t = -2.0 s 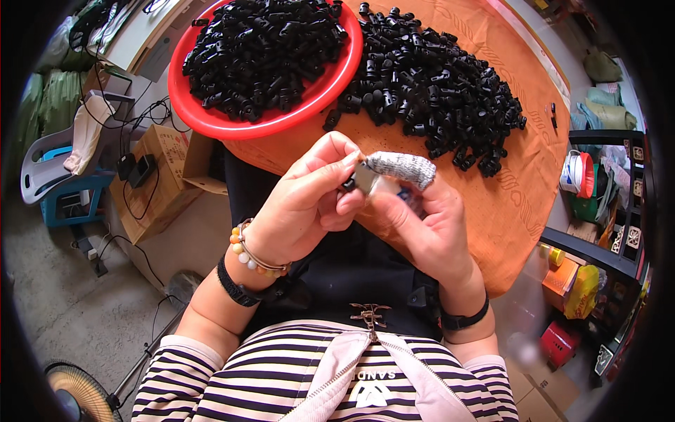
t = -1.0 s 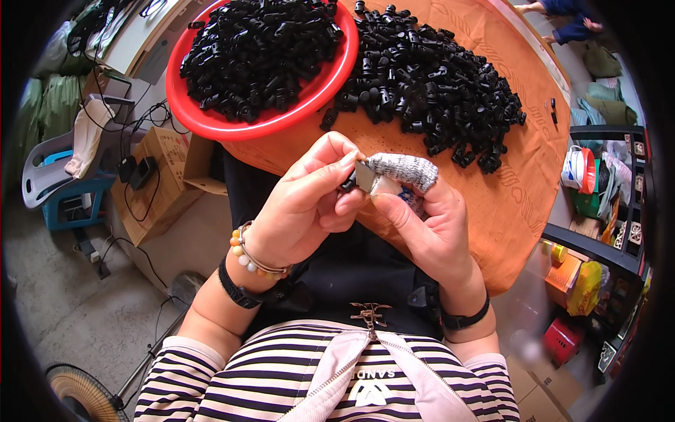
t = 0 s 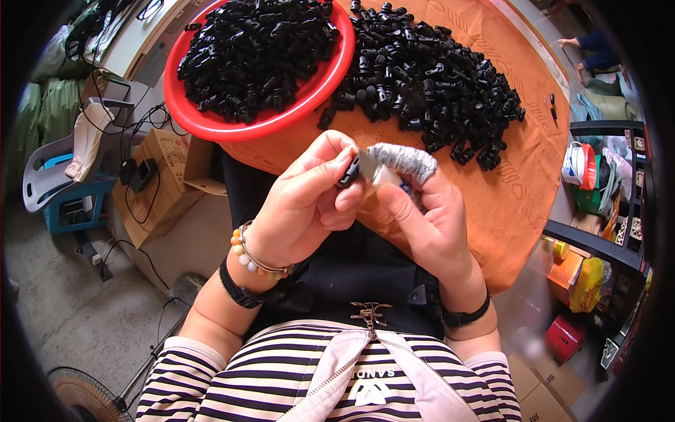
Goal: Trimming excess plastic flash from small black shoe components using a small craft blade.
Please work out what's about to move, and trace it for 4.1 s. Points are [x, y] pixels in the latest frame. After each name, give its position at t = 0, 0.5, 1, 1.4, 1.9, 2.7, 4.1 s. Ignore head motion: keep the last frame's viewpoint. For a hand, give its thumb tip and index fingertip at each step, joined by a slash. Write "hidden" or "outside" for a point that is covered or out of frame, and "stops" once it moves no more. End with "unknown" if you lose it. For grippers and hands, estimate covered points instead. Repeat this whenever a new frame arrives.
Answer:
small craft blade with wrapped handle: [384, 176] [380, 134] [356, 138] [332, 125] [392, 144] [384, 191] [380, 194]
small black plastic shoe component: [349, 173] [348, 170] [270, 105] hidden hidden hidden hidden
small black plastic shoe component: hidden hidden hidden hidden [360, 138] [370, 162] [360, 164]
left hand: [341, 152]/[352, 155] [337, 151]/[353, 157] [217, 109]/[248, 81] [255, 117]/[279, 112] [337, 145]/[350, 139] [344, 154]/[359, 148] [348, 168]/[359, 147]
right hand: [383, 190]/[381, 157] [359, 149]/[369, 108] [347, 147]/[356, 108] [345, 136]/[342, 99] [371, 144]/[391, 102] [381, 189]/[391, 149] [380, 204]/[381, 163]

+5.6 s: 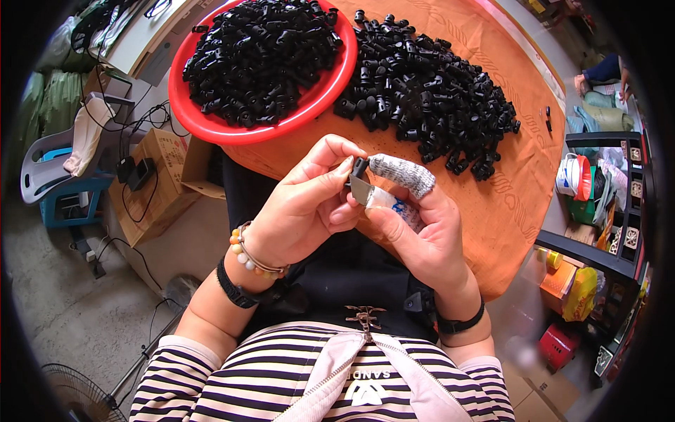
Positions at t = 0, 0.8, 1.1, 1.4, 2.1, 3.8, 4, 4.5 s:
small craft blade with wrapped handle: [378, 198] [384, 186] [393, 160] [395, 149] [414, 133] [398, 175] [386, 195] [384, 196]
left hand: [343, 162]/[359, 153] [344, 169]/[359, 153] [345, 171]/[363, 162] [331, 160]/[348, 152] [306, 139]/[326, 120] [349, 167]/[370, 157] [343, 161]/[369, 150] [350, 168]/[373, 152]
right hand: [376, 208]/[379, 170] [385, 200]/[383, 165] [398, 167]/[398, 129] [380, 158]/[394, 119] [413, 144]/[424, 108] [397, 193]/[405, 147] [380, 207]/[386, 160] [381, 209]/[387, 166]

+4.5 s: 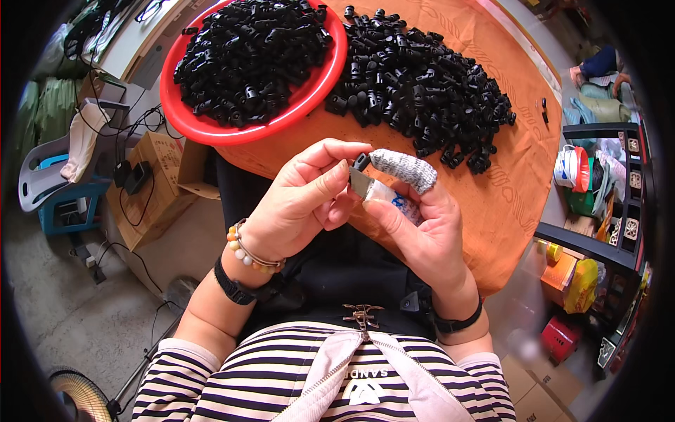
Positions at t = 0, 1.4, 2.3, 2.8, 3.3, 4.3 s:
small craft blade with wrapped handle: [378, 192] [378, 190] [380, 192] [377, 193] [381, 183] [449, 145]
small black plastic shoe component: [359, 165] [360, 162] [359, 165] [358, 165] [354, 171] [275, 113]
left hand: [341, 165]/[366, 147] [343, 162]/[364, 146] [343, 164]/[365, 148] [340, 165]/[364, 148] [337, 164]/[363, 150] [254, 114]/[278, 96]
right hand: [374, 205]/[380, 161] [373, 202]/[380, 158] [376, 203]/[382, 161] [371, 207]/[381, 160] [377, 199]/[383, 157] [425, 147]/[437, 117]

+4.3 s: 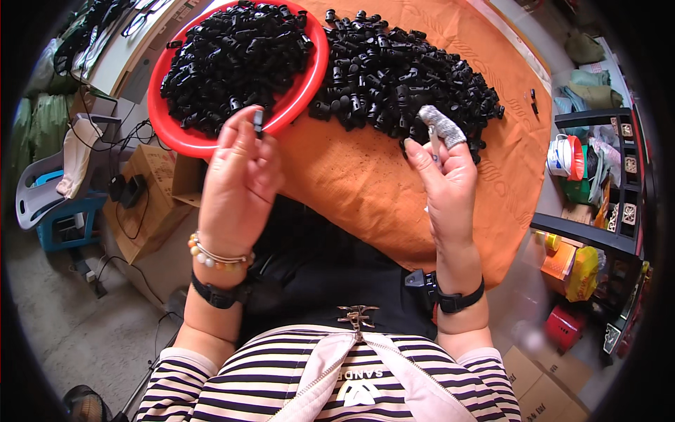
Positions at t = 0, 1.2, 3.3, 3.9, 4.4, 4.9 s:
small craft blade with wrapped handle: [435, 143] [419, 151] [370, 191] [364, 197] [373, 183] [374, 142]
small black plastic shoe component: hidden [382, 154] [337, 181] [341, 174] stops
left hand: [238, 125]/[260, 106] [344, 171]/[356, 163] [325, 168]/[346, 159] [322, 164]/[343, 156] [323, 167]/[345, 158] [325, 170]/[347, 161]
right hand: [410, 147]/[422, 116] [399, 156]/[420, 117] [366, 203]/[365, 170] [364, 208]/[363, 171] [371, 195]/[367, 160] [359, 157]/[368, 115]

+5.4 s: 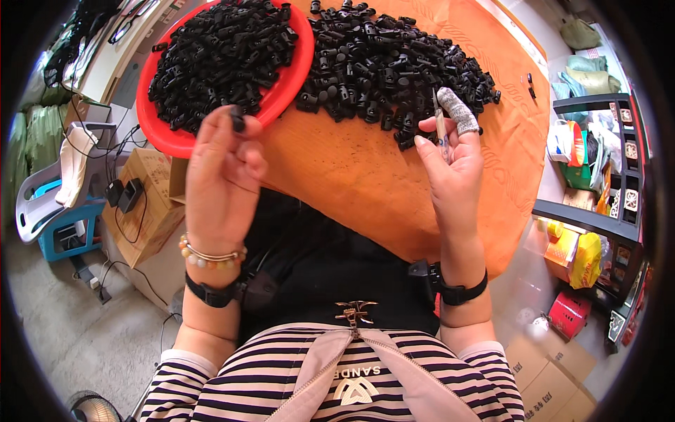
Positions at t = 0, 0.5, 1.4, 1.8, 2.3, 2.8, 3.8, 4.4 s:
small craft blade with wrapped handle: [441, 129] [414, 134] [416, 173] [415, 165] [396, 159] [387, 166] [352, 192] [354, 188]
small black plastic shoe component: hidden hidden [366, 170] [363, 175] [364, 170] [360, 183] [327, 163] [331, 162]
left hand: [215, 124]/[230, 108] [209, 126]/[210, 93] [341, 162]/[359, 157] [334, 167]/[350, 168] [348, 178]/[354, 171] [350, 185]/[351, 179] [312, 155]/[332, 145] [323, 159]/[340, 144]
right hand: [420, 138]/[441, 98] [405, 144]/[429, 107] [388, 179]/[411, 132] [385, 176]/[400, 129] [376, 167]/[388, 127] [364, 173]/[368, 135] [350, 202]/[347, 167] [351, 199]/[348, 165]

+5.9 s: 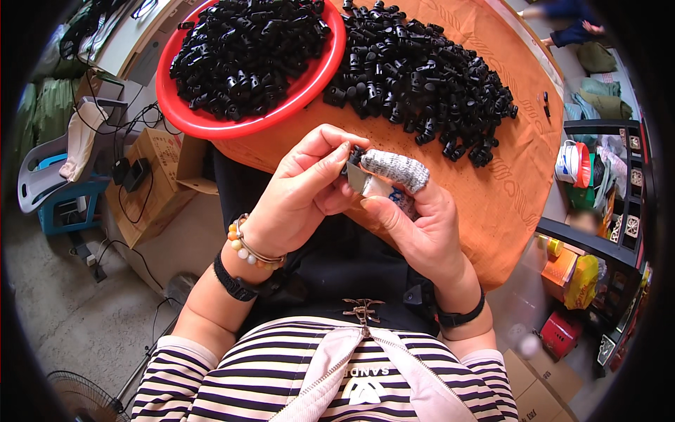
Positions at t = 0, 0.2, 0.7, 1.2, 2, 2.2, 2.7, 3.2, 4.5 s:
small craft blade with wrapped handle: [374, 187] [374, 187] [372, 186] [404, 151] [386, 153] [372, 179] stops
right hand: [371, 202]/[371, 164] [371, 202]/[372, 166] [370, 198]/[371, 165] [400, 166]/[394, 131] [387, 164]/[387, 128] [372, 188]/[375, 153] [366, 197]/[369, 160] stops

